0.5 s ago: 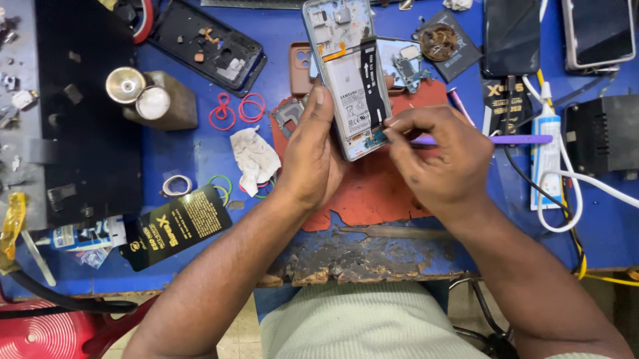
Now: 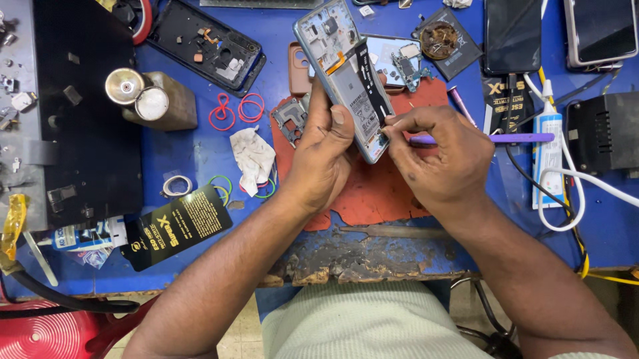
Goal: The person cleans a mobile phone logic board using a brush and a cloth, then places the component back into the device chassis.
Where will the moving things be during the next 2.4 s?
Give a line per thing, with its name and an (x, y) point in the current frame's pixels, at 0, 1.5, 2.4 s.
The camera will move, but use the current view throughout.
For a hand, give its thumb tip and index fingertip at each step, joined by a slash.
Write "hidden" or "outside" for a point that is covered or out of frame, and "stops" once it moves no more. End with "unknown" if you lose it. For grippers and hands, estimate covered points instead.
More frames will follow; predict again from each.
black and orange flex cable: (370, 82) (390, 91) (382, 52)
left hand: (340, 108)/(334, 59) (330, 104)/(332, 62) (302, 90)/(355, 70)
right hand: (388, 128)/(405, 123) (409, 109)/(438, 95) (373, 136)/(378, 129)

